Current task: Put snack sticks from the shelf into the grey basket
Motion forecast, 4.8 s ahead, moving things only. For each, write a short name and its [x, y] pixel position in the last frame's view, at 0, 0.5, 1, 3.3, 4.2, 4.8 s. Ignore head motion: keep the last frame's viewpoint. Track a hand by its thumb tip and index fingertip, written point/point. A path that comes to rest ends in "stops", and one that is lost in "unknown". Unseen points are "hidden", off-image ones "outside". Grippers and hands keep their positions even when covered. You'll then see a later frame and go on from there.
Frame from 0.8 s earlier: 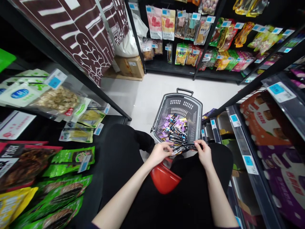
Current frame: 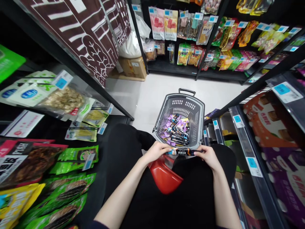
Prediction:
black snack stick packet: hidden hidden hidden outside [228, 166] [225, 151]
left hand: [172, 149]/[174, 150] [175, 155]/[176, 158] [181, 163]/[177, 164] unknown
right hand: [193, 152]/[197, 153] [191, 148]/[190, 147] [192, 144]/[191, 145] unknown

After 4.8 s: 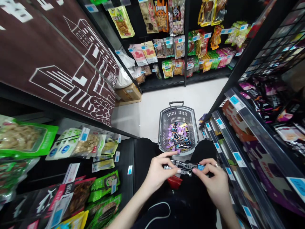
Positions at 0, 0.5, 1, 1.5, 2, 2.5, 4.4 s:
left hand: [179, 169]/[176, 171] [172, 164]/[169, 154] [160, 177]/[168, 160] [164, 182]/[170, 163] [165, 169]/[167, 161] [169, 164]/[173, 164] [188, 170]/[193, 156]
right hand: [196, 169]/[202, 179] [197, 168]/[201, 162] [213, 173]/[208, 158] [216, 178]/[211, 160] [209, 185]/[207, 171] [211, 166]/[215, 177] outside/[303, 217]

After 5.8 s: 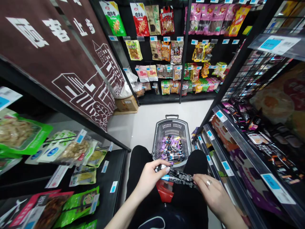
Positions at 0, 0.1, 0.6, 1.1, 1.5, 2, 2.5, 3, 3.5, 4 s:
black snack stick packet: [177, 176] [176, 176] [179, 182] [180, 183] [186, 190] [189, 184] [188, 181] [184, 189] [181, 195] [182, 185]
left hand: [169, 169]/[169, 167] [169, 168]/[169, 167] [173, 184]/[173, 179] [173, 179]/[171, 183] [183, 194]/[184, 195] [186, 187]/[184, 191] [187, 183]/[181, 185] [185, 193]/[185, 194] [173, 211]/[184, 195] [157, 201]/[173, 180]
right hand: [199, 183]/[191, 179] [199, 181]/[192, 179] [197, 187]/[192, 188] [198, 190]/[191, 187] [195, 193]/[187, 191] [197, 185]/[196, 184] [198, 182]/[197, 188] [193, 178]/[194, 171] [197, 176]/[198, 176] [209, 177]/[201, 176]

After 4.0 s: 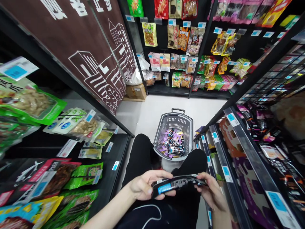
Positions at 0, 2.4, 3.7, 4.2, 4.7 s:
black snack stick packet: hidden [296, 209] [187, 168] [186, 171] [186, 167]
left hand: [151, 195]/[170, 176] [190, 163]/[193, 150] [176, 163]/[181, 162] [178, 166]/[179, 169] [180, 161]/[175, 164]
right hand: [208, 181]/[199, 178] outside [203, 175]/[200, 176] [198, 180]/[194, 180] [191, 172]/[197, 181]

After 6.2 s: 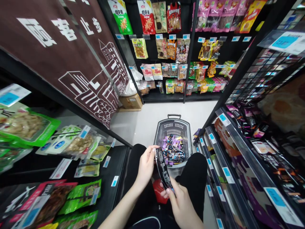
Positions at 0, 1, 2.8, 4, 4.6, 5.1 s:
black snack stick packet: [163, 169] [170, 178] [178, 151] hidden hidden hidden
left hand: [157, 148]/[160, 147] [159, 160]/[159, 154] [182, 155]/[181, 153] [167, 165]/[169, 160] [170, 162]/[170, 160] [169, 162]/[169, 162]
right hand: [168, 187]/[162, 176] [187, 197]/[181, 177] outside [180, 165]/[181, 163] stops

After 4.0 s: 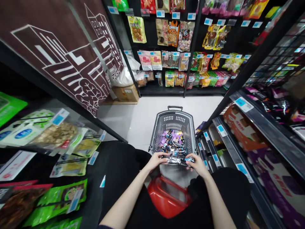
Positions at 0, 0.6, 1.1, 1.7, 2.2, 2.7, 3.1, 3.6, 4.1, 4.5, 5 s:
black snack stick packet: [176, 160] [177, 157] [177, 157] [177, 159] [180, 160] [178, 163] [173, 169] [173, 169] [173, 168] [174, 169] [178, 165]
left hand: [170, 160]/[171, 155] [173, 157]/[173, 155] [172, 156]/[171, 157] [172, 163]/[172, 160] [180, 164]/[178, 162] [179, 164]/[179, 163] [178, 167]/[180, 164] [177, 168]/[180, 165] [177, 161]/[180, 163] [181, 167]/[178, 169] [179, 172]/[180, 170]

